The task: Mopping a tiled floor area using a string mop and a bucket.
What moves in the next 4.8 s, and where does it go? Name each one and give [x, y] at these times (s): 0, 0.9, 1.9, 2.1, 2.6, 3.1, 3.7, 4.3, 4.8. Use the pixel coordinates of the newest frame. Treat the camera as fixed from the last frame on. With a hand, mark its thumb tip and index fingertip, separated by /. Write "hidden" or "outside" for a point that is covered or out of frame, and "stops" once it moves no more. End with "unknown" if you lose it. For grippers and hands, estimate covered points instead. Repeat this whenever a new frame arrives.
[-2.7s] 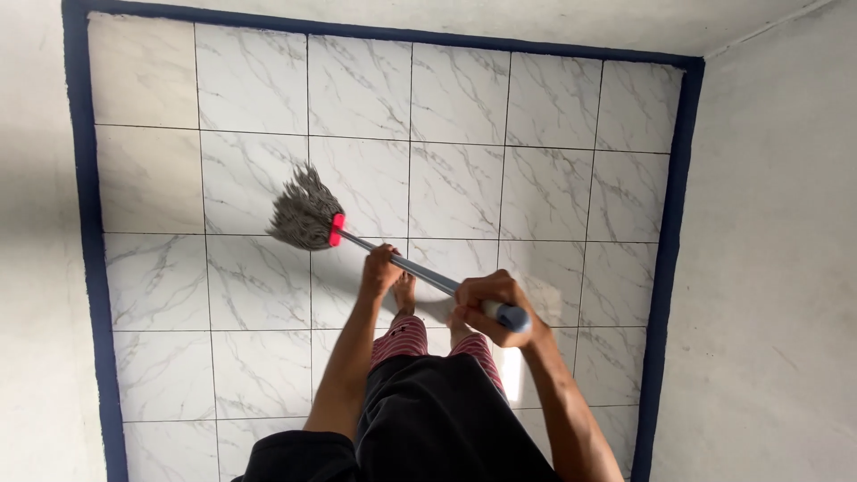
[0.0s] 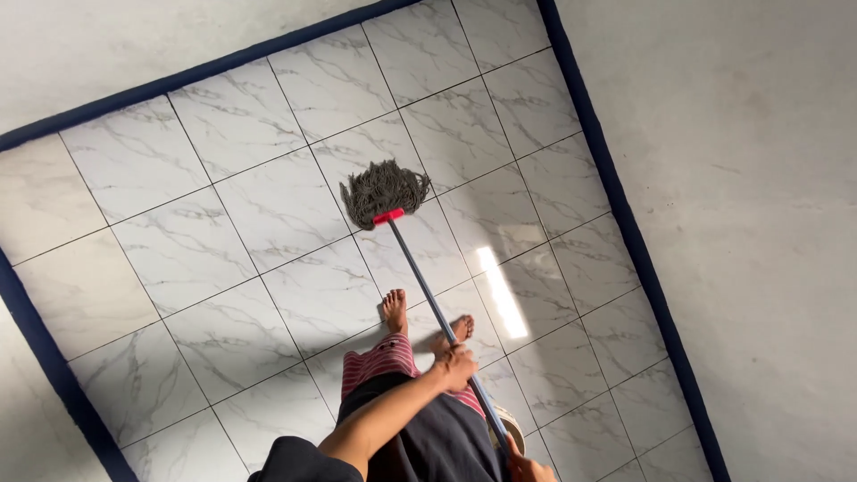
string mop with red clamp and grey handle: [420, 281] [389, 283] [365, 300] [338, 265] [372, 352] [327, 304] [317, 298] [335, 327] [343, 330]
left hand: [463, 376]/[474, 369] [429, 365]/[427, 358] [407, 365]/[410, 355] [387, 327]/[390, 319] [422, 438]/[424, 424] [387, 394]/[394, 386] [370, 371]/[376, 371] [393, 424]/[397, 424] [401, 434]/[404, 428]

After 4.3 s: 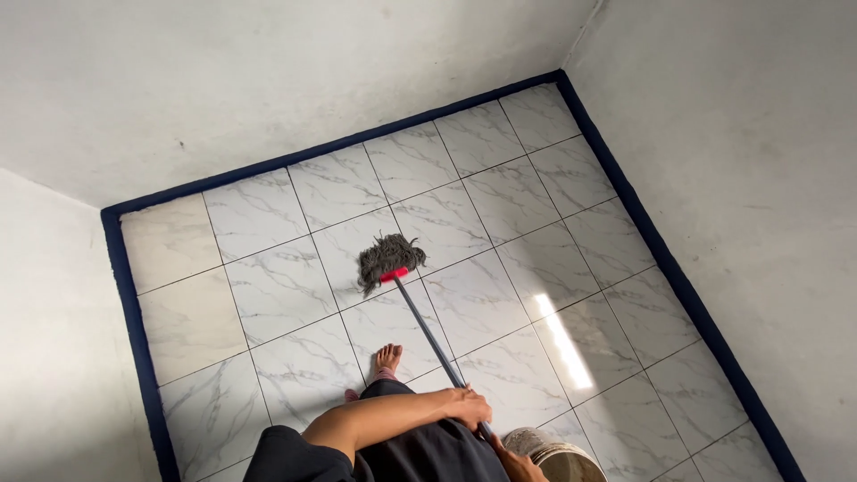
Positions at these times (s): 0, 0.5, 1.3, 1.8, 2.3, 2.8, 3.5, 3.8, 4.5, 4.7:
string mop with red clamp and grey handle: [423, 325] [427, 333] [441, 348] [430, 290] [449, 313] [480, 340] [483, 299] [492, 281] [514, 295] [502, 253]
left hand: [475, 425]/[478, 425] [483, 436]/[485, 431] [486, 464]/[500, 466] [457, 386]/[457, 390] [473, 401]/[473, 403] [501, 451]/[503, 456] [511, 415]/[511, 413] [515, 397]/[515, 397] [546, 414]/[551, 399] [524, 344]/[521, 349]
right hand: [493, 458]/[490, 429] [500, 461]/[502, 431] outside/[508, 473] [485, 432]/[477, 394] [491, 441]/[486, 411] outside/[533, 471] [551, 451]/[545, 422] [557, 421]/[550, 394] [589, 433]/[585, 410] [562, 376]/[552, 343]

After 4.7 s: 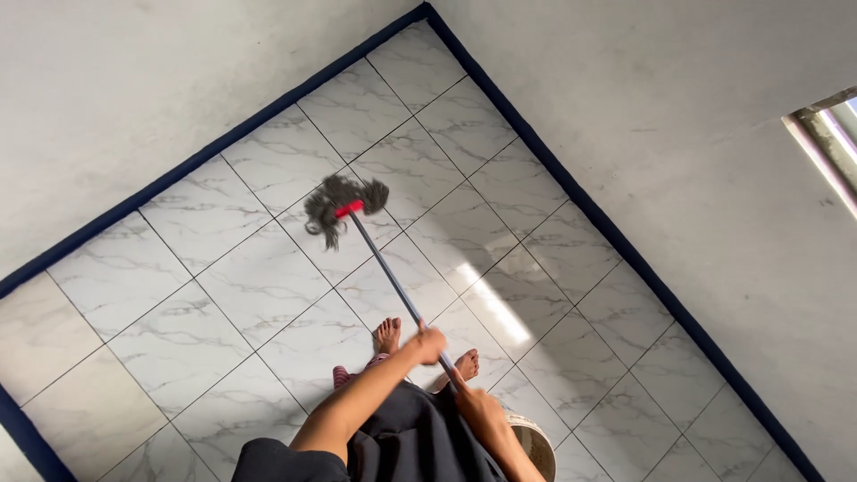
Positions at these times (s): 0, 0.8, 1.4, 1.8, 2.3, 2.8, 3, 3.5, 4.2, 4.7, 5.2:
string mop with red clamp and grey handle: [386, 269] [381, 244] [410, 290] [386, 236] [412, 260] [441, 265] [448, 268] [433, 215] [446, 203] [483, 251] [462, 209]
left hand: [436, 353]/[434, 358] [429, 332]/[428, 333] [467, 403]/[469, 391] [432, 329]/[433, 327] [461, 368]/[456, 361] [502, 365]/[504, 366] [514, 368]/[516, 368] [496, 307]/[494, 300] [494, 282]/[498, 279] [552, 343]/[553, 346] [520, 294]/[521, 292]
right hand: [462, 401]/[448, 365] [449, 374]/[440, 342] [484, 436]/[484, 411] [447, 370]/[443, 336] [475, 399]/[475, 372] [538, 409]/[529, 379] [548, 415]/[543, 385] [530, 334]/[519, 308] [537, 305]/[528, 283] [604, 374]/[592, 350] [575, 315]/[560, 293]

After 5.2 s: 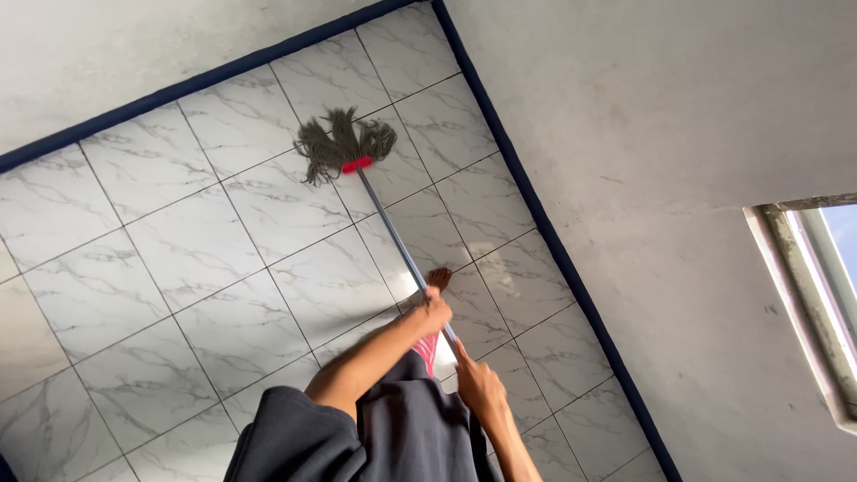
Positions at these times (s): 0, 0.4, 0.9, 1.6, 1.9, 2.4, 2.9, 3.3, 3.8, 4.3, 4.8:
string mop with red clamp and grey handle: [387, 222] [413, 265] [413, 219] [424, 173] [462, 236] [444, 150] [479, 215] [461, 161] [488, 198] [488, 189] [485, 168]
left hand: [437, 323]/[440, 320] [465, 380]/[466, 380] [456, 320]/[453, 325] [474, 261]/[469, 258] [527, 352]/[526, 353] [491, 249]/[489, 252] [547, 322]/[539, 317] [504, 255]/[503, 258] [545, 293]/[545, 294] [548, 298]/[546, 301] [511, 246]/[515, 246]
right hand: [460, 369]/[456, 340] [490, 430]/[489, 401] [482, 367]/[476, 336] [499, 302]/[497, 279] unknown

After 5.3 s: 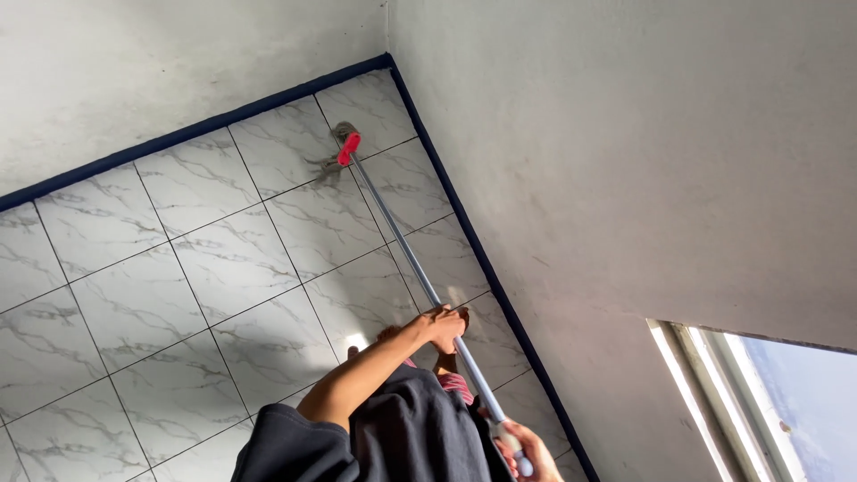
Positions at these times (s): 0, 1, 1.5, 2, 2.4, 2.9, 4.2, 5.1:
string mop with red clamp and grey handle: [404, 246] [388, 232] [423, 283] [415, 256] [423, 259] [444, 265] [455, 205] [458, 194]
left hand: [450, 350]/[443, 340] [439, 327]/[434, 325] [476, 399]/[479, 403] [462, 360]/[459, 361] [473, 362]/[475, 366] [498, 382]/[498, 383] [503, 287]/[505, 284] [506, 285]/[505, 280]
right hand: [500, 421]/[480, 407] [453, 365]/[452, 339] [500, 452]/[502, 421] [482, 406]/[477, 374] [497, 405]/[493, 381] [525, 431]/[520, 398] [539, 317]/[532, 300] [535, 311]/[530, 294]

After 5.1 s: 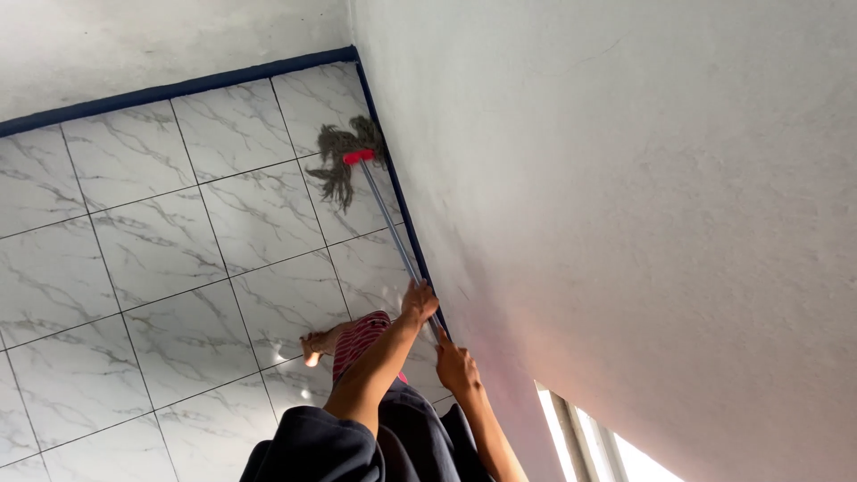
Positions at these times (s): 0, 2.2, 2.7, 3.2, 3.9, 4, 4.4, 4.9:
string mop with red clamp and grey handle: [386, 213] [400, 282] [369, 219] [380, 282] [349, 292] [341, 287] [295, 232] [308, 305]
left hand: [427, 313]/[428, 307] [456, 427]/[459, 423] [421, 323]/[417, 320] [441, 412]/[440, 411] [411, 430]/[414, 427] [400, 418]/[400, 418] [357, 329]/[355, 328] [359, 424]/[360, 428]
right hand: [440, 349]/[441, 329] [478, 477]/[480, 444] [426, 369]/[426, 341] unknown

